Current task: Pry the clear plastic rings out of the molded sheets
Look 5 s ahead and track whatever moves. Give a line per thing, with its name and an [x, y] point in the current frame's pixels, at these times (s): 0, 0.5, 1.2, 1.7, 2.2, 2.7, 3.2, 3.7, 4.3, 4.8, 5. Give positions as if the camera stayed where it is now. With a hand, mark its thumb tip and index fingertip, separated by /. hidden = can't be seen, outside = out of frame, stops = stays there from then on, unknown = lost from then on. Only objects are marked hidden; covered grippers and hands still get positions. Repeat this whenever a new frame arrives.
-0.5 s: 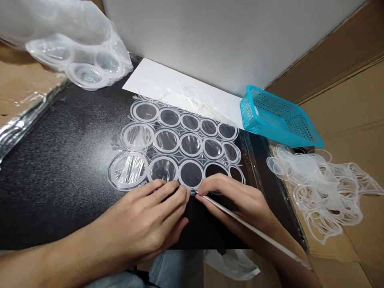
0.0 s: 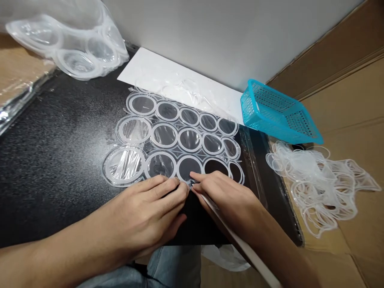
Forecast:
white pen-shaped pry tool: [237, 240] [263, 176] [377, 219] [319, 238] [213, 223] [211, 221] [198, 249] [203, 188] [333, 172] [232, 209] [166, 234]
clear molded ring sheet: [179, 139] [178, 138] [179, 137] [183, 141] [176, 139] [171, 139] [170, 140] [169, 134] [175, 140] [171, 138] [166, 138]
clear round plastic piece: [190, 169] [201, 145] [314, 165] hidden hidden hidden hidden hidden hidden hidden hidden
clear round plastic piece: [161, 166] [161, 166] [161, 166] [161, 166] [161, 166] [161, 166] [160, 167] [168, 142] [283, 142] hidden hidden
left hand: [187, 204]/[190, 195] [185, 207]/[192, 195] [181, 209]/[195, 194] [148, 207]/[162, 191] [149, 209]/[159, 192] [147, 210]/[158, 194] [146, 211]/[156, 198] [143, 209]/[160, 195] [143, 213]/[159, 195] [96, 207]/[115, 188] [96, 209]/[113, 188]
right hand: [200, 190]/[193, 194] [216, 143]/[215, 132] [340, 187]/[324, 185] [266, 190]/[269, 179] [167, 197]/[160, 195] [164, 194]/[160, 195] [165, 186]/[162, 200] [175, 139]/[173, 145] [278, 138]/[281, 142] unknown

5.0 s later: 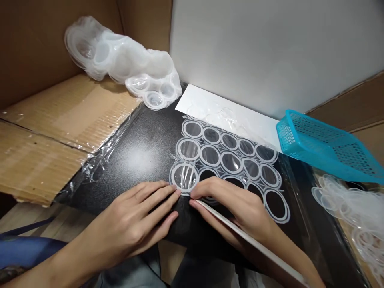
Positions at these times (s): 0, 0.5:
white pen-shaped pry tool: [249, 239] [238, 229]
right hand: [200, 202]/[194, 203] [190, 196]/[186, 198]

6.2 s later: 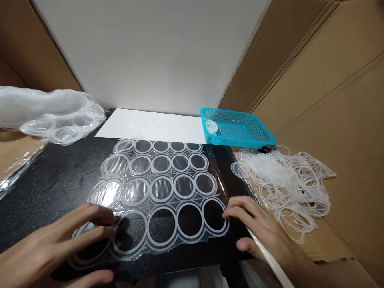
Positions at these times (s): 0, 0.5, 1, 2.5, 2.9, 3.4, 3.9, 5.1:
white pen-shaped pry tool: [267, 258] [251, 211] [247, 207] [337, 207] [230, 217] [223, 212] [221, 211] [301, 171]
clear molded ring sheet: [161, 186] [158, 179] [160, 176] [159, 177] [157, 176] stops
clear round plastic piece: [205, 184] [205, 184] [205, 184] [280, 175] hidden hidden hidden hidden
clear round plastic piece: [184, 186] [184, 186] [184, 186] [184, 186] [184, 186] [184, 186] [184, 185] [253, 161]
right hand: [237, 241]/[223, 220] [218, 198]/[214, 198] [218, 197]/[212, 199] [290, 175]/[287, 166] [194, 203]/[191, 203] [192, 202]/[189, 202] [187, 200]/[188, 200] [260, 154]/[262, 157]

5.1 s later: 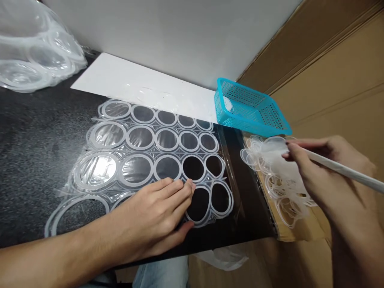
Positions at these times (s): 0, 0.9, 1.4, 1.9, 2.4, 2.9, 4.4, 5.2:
white pen-shaped pry tool: [342, 169] [215, 212] [214, 209] [204, 234] [318, 142] hidden [150, 237] [213, 143]
clear molded ring sheet: [161, 154] [155, 156] [156, 157] [156, 156] [157, 156] [155, 155] [146, 158] [146, 156]
clear round plastic piece: [167, 168] [167, 168] [167, 168] [167, 168] [248, 119] hidden hidden hidden
clear round plastic piece: [136, 170] [136, 170] [136, 170] [136, 170] [136, 170] [136, 170] [135, 168] [159, 135]
left hand: [195, 218]/[195, 195] [154, 209]/[165, 190] [155, 210]/[164, 191] [157, 214]/[162, 195] [153, 216]/[164, 197] [113, 214]/[134, 194] [113, 215]/[125, 197] [107, 219]/[127, 196]
right hand: [291, 144]/[291, 147] [172, 193]/[167, 193] [170, 191]/[168, 195] [173, 183]/[168, 193] [262, 121]/[267, 114] unknown

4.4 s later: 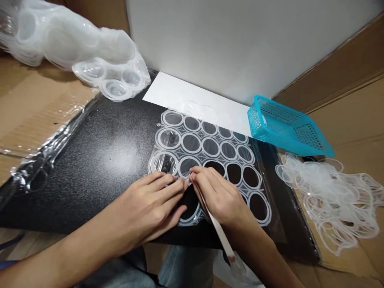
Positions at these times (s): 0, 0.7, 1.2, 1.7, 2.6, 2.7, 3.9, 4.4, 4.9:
white pen-shaped pry tool: [216, 224] [280, 155] [313, 188] [349, 224] hidden hidden [204, 204] [202, 205] [197, 219]
clear molded ring sheet: [207, 160] [210, 159] [210, 159] [210, 160] hidden hidden [200, 158] stops
clear round plastic piece: [190, 167] [213, 142] hidden hidden hidden hidden hidden hidden hidden
right hand: [195, 179]/[189, 185] [227, 135]/[226, 129] unknown

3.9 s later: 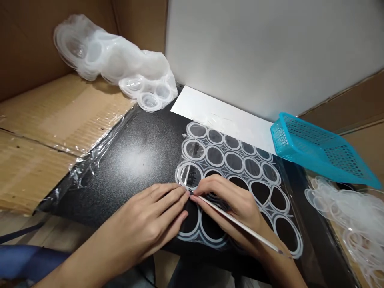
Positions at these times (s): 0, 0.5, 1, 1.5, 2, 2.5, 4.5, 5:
white pen-shaped pry tool: [240, 224] [239, 225] [231, 239] [238, 226] [240, 218] [231, 247] [329, 166] hidden
clear round plastic piece: [190, 175] [190, 175] [190, 175] [190, 175] [190, 175] [189, 174] [280, 146] hidden
left hand: [185, 213]/[194, 199] [184, 212]/[193, 196] [185, 212]/[194, 196] [183, 212]/[192, 197] [182, 214]/[195, 198] [182, 215]/[193, 202] [179, 210]/[193, 200] [171, 213]/[193, 200]
right hand: [199, 198]/[195, 200] [199, 195]/[194, 199] [196, 192]/[192, 199] [197, 195]/[193, 197] [194, 193]/[194, 197] [195, 191]/[191, 196] [289, 143]/[284, 143] unknown

